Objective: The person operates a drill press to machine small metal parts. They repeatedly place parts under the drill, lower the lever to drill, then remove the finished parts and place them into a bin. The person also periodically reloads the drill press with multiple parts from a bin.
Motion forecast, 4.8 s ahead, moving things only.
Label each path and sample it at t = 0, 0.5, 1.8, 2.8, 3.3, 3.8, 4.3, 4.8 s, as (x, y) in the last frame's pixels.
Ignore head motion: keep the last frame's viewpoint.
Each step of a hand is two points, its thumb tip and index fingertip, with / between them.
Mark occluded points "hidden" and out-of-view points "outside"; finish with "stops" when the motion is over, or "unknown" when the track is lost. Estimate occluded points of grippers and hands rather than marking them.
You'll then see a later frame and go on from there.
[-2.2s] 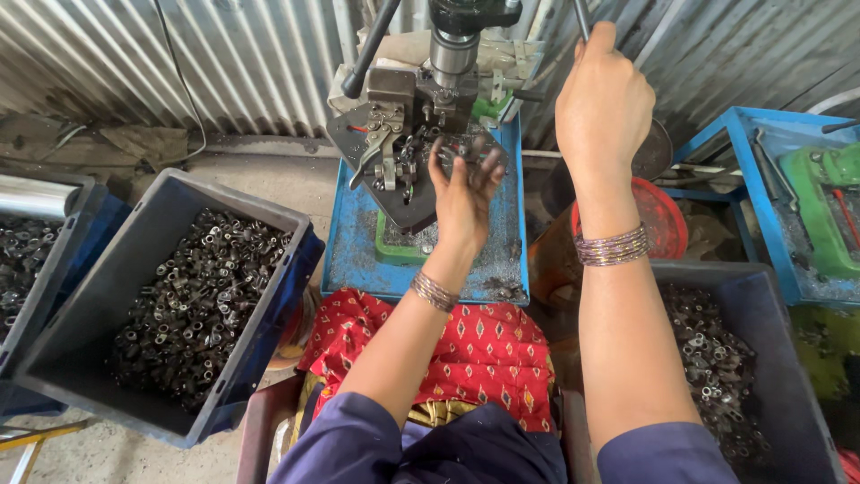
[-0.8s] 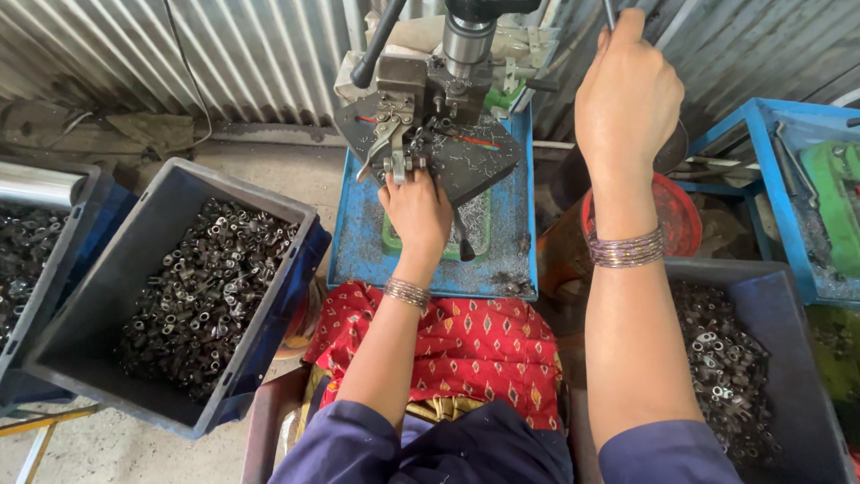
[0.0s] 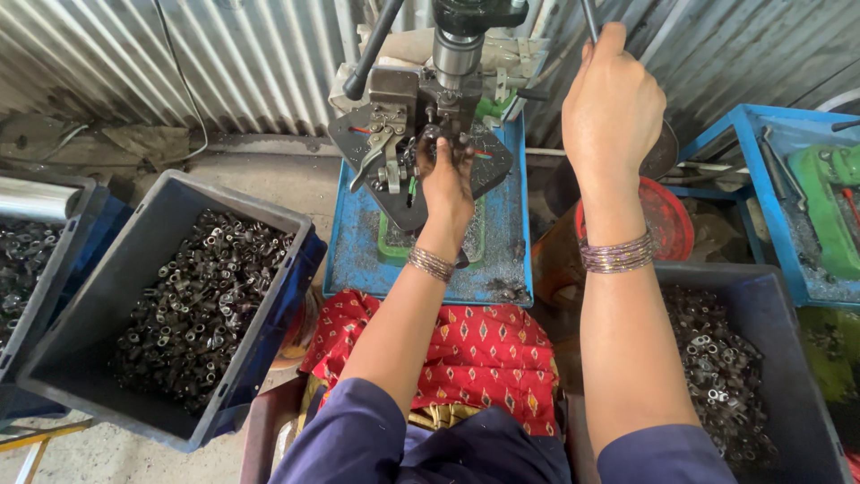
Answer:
metal toggle clamp: (384, 152) (384, 152) (424, 146) stops
left hand: (441, 133)/(430, 123) (466, 167)/(466, 155) (400, 84)/(384, 71) (398, 84)/(383, 71) (396, 82)/(385, 70) (399, 83)/(388, 72) (397, 83)/(386, 76) (388, 107)/(363, 97)
right hand: (587, 48)/(605, 47) (589, 47)/(608, 53) (581, 50)/(602, 37) (580, 47)/(601, 33) (579, 46)/(600, 31) (587, 45)/(604, 25) (583, 47)/(602, 25) (577, 51)/(595, 43)

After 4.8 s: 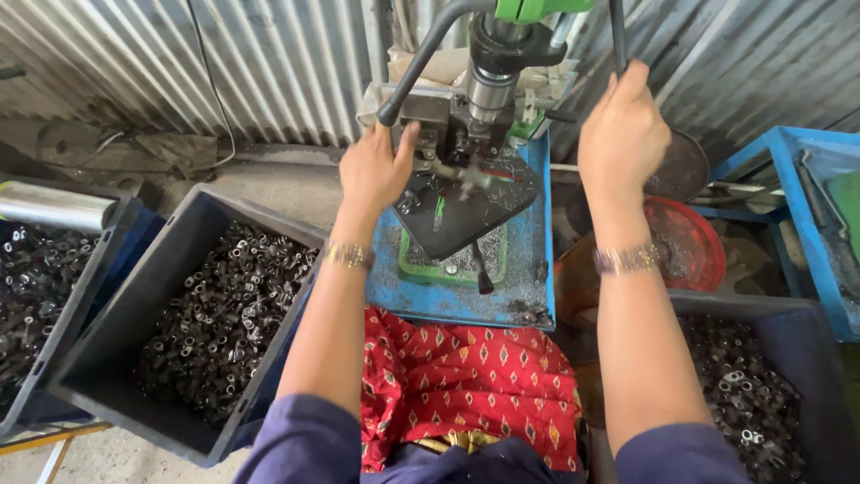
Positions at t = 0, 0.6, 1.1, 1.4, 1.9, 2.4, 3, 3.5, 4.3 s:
drill press feed lever: (618, 38) (629, 42) (631, 44) (637, 46) (642, 52) (642, 59) (647, 52) (645, 47) (646, 43)
metal toggle clamp: (446, 169) (408, 171) (408, 171) (408, 171) (408, 171) (407, 173) (409, 170) (409, 170) (451, 166)
small dark metal part: hidden (468, 143) (479, 209) (485, 222) hidden hidden hidden hidden hidden
small dark metal part: hidden hidden hidden hidden hidden hidden (476, 166) (467, 142) hidden
left hand: (415, 127)/(391, 116) (471, 147)/(443, 131) (489, 227)/(467, 198) (491, 237)/(466, 210) (653, 299)/(642, 247) (410, 213)/(389, 194) (469, 170)/(467, 151) (469, 140)/(457, 132) (423, 105)/(406, 107)
right hand: (610, 77)/(629, 69) (630, 74)/(648, 72) (633, 72)/(647, 75) (637, 72)/(653, 73) (636, 70)/(658, 58) (639, 68)/(656, 71) (640, 73)/(662, 64) (645, 70)/(660, 77) (644, 82)/(661, 89)

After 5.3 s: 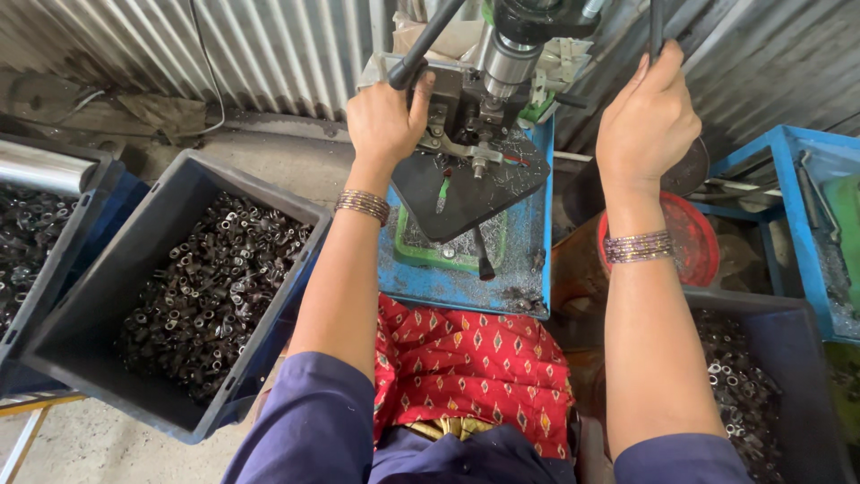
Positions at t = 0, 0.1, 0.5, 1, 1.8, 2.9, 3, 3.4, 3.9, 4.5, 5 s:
drill press feed lever: (657, 27) (656, 29) (648, 36) (647, 34) (644, 36) (670, 23) (673, 28) (687, 36) (703, 45) hidden hidden
metal toggle clamp: (456, 148) (455, 149) (453, 148) (453, 148) (453, 148) (412, 153) stops
small dark metal part: hidden hidden hidden hidden hidden hidden (471, 129) (481, 169) (491, 221) hidden hidden
left hand: (432, 76)/(408, 100) (431, 75)/(411, 91) (426, 76)/(411, 84) (425, 76)/(419, 66) (425, 75)/(407, 96) (475, 142)/(464, 131) (470, 132)/(445, 120) (480, 187)/(465, 157) (494, 238)/(477, 207) (598, 260)/(598, 231) (475, 169)/(446, 135)
right hand: (647, 63)/(670, 42) (647, 62)/(670, 41) (640, 61)/(663, 39) (640, 58)/(664, 35) (637, 54)/(661, 33) (670, 73)/(694, 42) (665, 70)/(696, 38) (674, 70)/(700, 31) (696, 62)/(715, 64) (682, 67)/(691, 79) (672, 70)/(687, 71)

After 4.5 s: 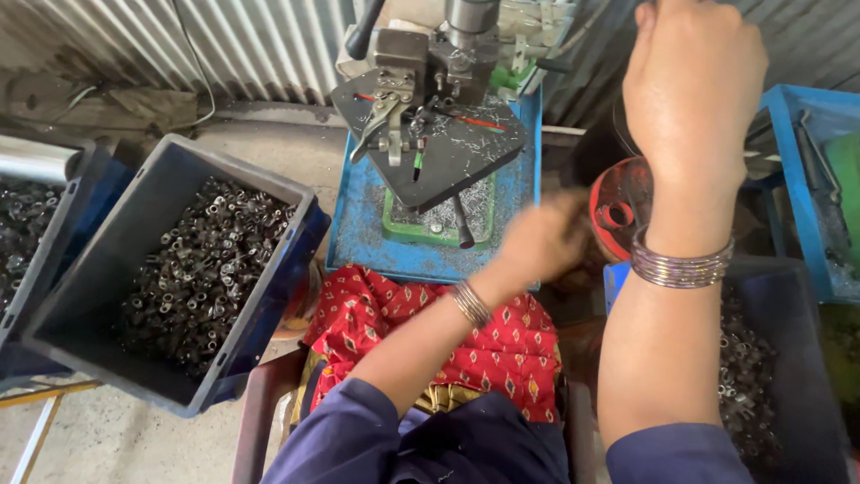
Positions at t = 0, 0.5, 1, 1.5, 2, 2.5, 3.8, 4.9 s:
metal toggle clamp: (386, 125) (386, 125) (386, 125) (386, 125) (386, 125) (386, 125) (435, 116) (436, 117)
small dark metal part: hidden hidden (441, 142) (438, 142) (496, 138) (462, 99) hidden hidden
left hand: (585, 227)/(584, 198) (459, 142)/(428, 107) (456, 179)/(447, 144) (460, 174)/(457, 139) (492, 152)/(484, 133) (460, 91)/(454, 85) (420, 45)/(400, 30) (416, 40)/(402, 30)
right hand: (651, 13)/(661, 26) (641, 18)/(657, 18) (639, 12)/(663, 11) (657, 19)/(659, 28) (658, 17)/(665, 29) (655, 19)/(677, 4) (627, 40)/(655, 1) (627, 38)/outside

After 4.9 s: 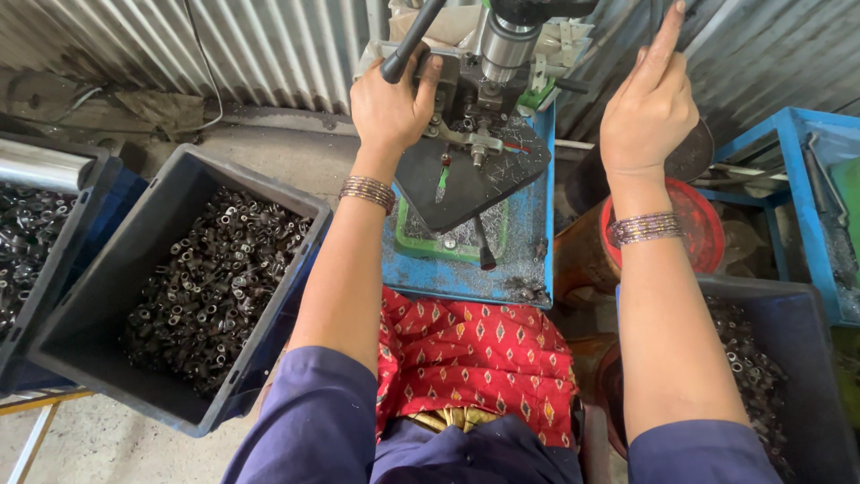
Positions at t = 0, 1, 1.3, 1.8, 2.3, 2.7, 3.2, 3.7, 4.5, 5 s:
drill press feed lever: (658, 19) (660, 28) (657, 25) outside (675, 4) (679, 19) hidden hidden (677, 12) (681, 11)
metal toggle clamp: (457, 136) (455, 136) (455, 136) (450, 140) (407, 138) stops
small dark metal part: hidden hidden hidden hidden (478, 121) (488, 146) (498, 176) hidden hidden hidden
left hand: (439, 58)/(423, 48) (434, 58)/(423, 47) (435, 59)/(422, 50) (427, 97)/(390, 72) (494, 129)/(463, 120) (490, 154)/(470, 132) (506, 186)/(486, 160) (638, 289)/(646, 251) (481, 165)/(461, 138) (469, 120)/(467, 114)
right hand: (651, 64)/(685, 16) (643, 69)/(663, 10) (641, 62)/(663, 1) (634, 73)/(661, 6) (675, 62)/outside (675, 57)/(689, 4) (679, 57)/(690, 28) (677, 60)/(687, 32) (677, 59)/outside (685, 70)/outside

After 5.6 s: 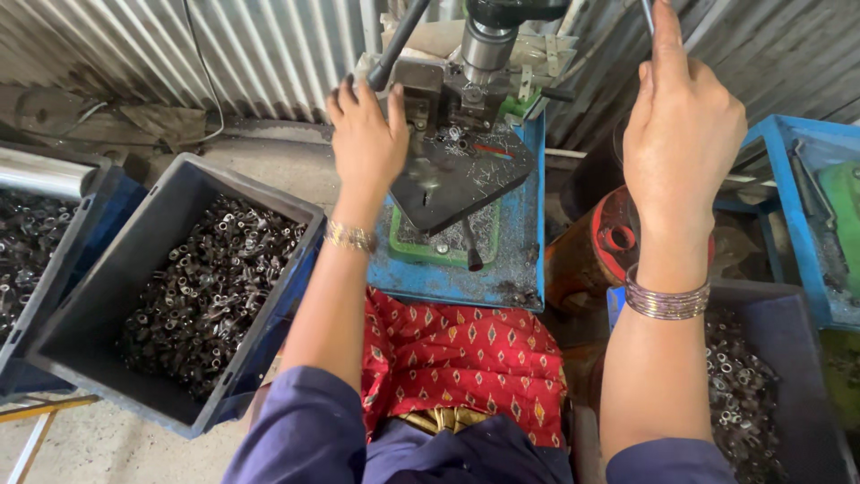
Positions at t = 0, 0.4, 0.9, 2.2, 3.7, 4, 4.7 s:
drill press feed lever: (648, 16) (651, 17) (635, 15) (641, 42) (613, 18) (644, 19) (651, 29)
metal toggle clamp: (414, 159) (444, 140) (446, 142) (443, 143) (438, 143) (400, 141) (396, 147)
left hand: (399, 87)/(366, 66) (423, 78)/(409, 62) (427, 74)/(413, 61) (421, 72)/(411, 60) (409, 92)/(392, 65) (435, 157)/(421, 132) (477, 168)/(454, 146)
right hand: (655, 77)/(665, 8) (653, 75)/(667, 23) (630, 78)/(648, 30) (624, 75)/(640, 29) (607, 65)/(629, 18) (650, 77)/(663, 13) (654, 73)/(660, 12)

